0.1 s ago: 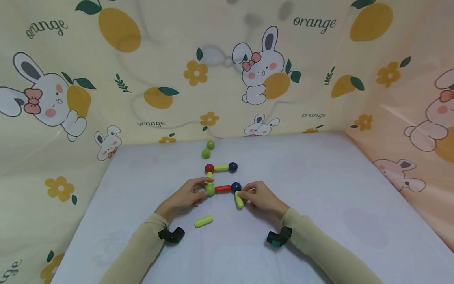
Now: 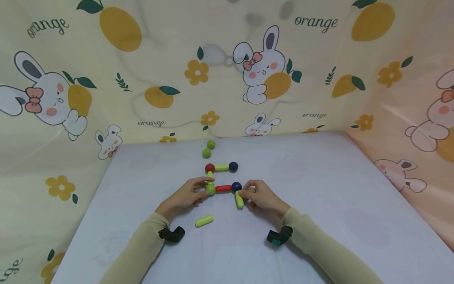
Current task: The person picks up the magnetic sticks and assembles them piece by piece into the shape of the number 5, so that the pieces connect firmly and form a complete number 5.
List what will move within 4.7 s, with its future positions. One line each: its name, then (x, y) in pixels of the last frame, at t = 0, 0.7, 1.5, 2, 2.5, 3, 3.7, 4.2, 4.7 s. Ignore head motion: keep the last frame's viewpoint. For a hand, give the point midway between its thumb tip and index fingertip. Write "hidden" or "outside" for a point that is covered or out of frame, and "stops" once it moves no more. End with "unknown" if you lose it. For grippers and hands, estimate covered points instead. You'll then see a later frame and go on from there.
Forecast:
green magnetic ball: (206, 153) (206, 153) (206, 153) (206, 153) (206, 153) (202, 155) (207, 165) (216, 179) (229, 199)
left hand: (216, 186) (217, 187) (207, 165) (207, 152) (211, 153) (208, 154) (213, 164) (223, 179) (236, 199)

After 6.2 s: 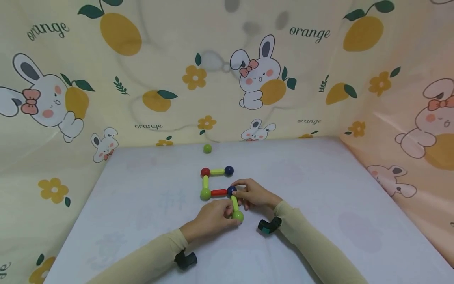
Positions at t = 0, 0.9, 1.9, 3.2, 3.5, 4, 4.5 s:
lime green magnetic stick: (199, 226) (199, 226) (199, 224) (222, 217) stops
left hand: (238, 219) (225, 207) (206, 226) (227, 219) (229, 220) (223, 204) (206, 165)
right hand: (235, 190) (235, 190) (235, 190) (241, 211) (240, 215) stops

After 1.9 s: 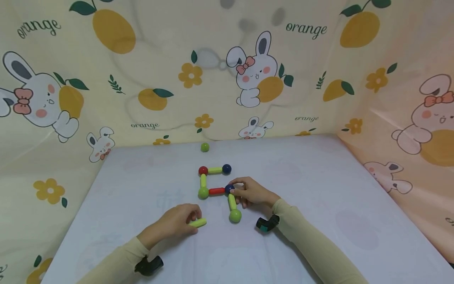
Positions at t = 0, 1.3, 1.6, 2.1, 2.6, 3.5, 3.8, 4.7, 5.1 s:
lime green magnetic stick: (197, 223) (220, 216) stops
green magnetic ball: (205, 147) (205, 147) (205, 147) (205, 147) (205, 147) (206, 147) (202, 148) (197, 156) (190, 175)
left hand: (204, 225) (225, 217) (226, 219) (221, 202) (203, 163) (214, 151) (208, 151) (205, 156) (199, 175)
right hand: (233, 189) (239, 209) (238, 214) stops

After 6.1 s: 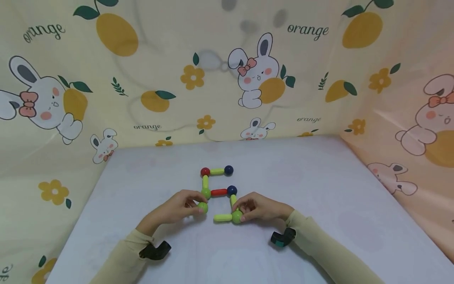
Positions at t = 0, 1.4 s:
green magnetic ball: (202, 207) (208, 220)
left hand: (210, 208) (215, 218)

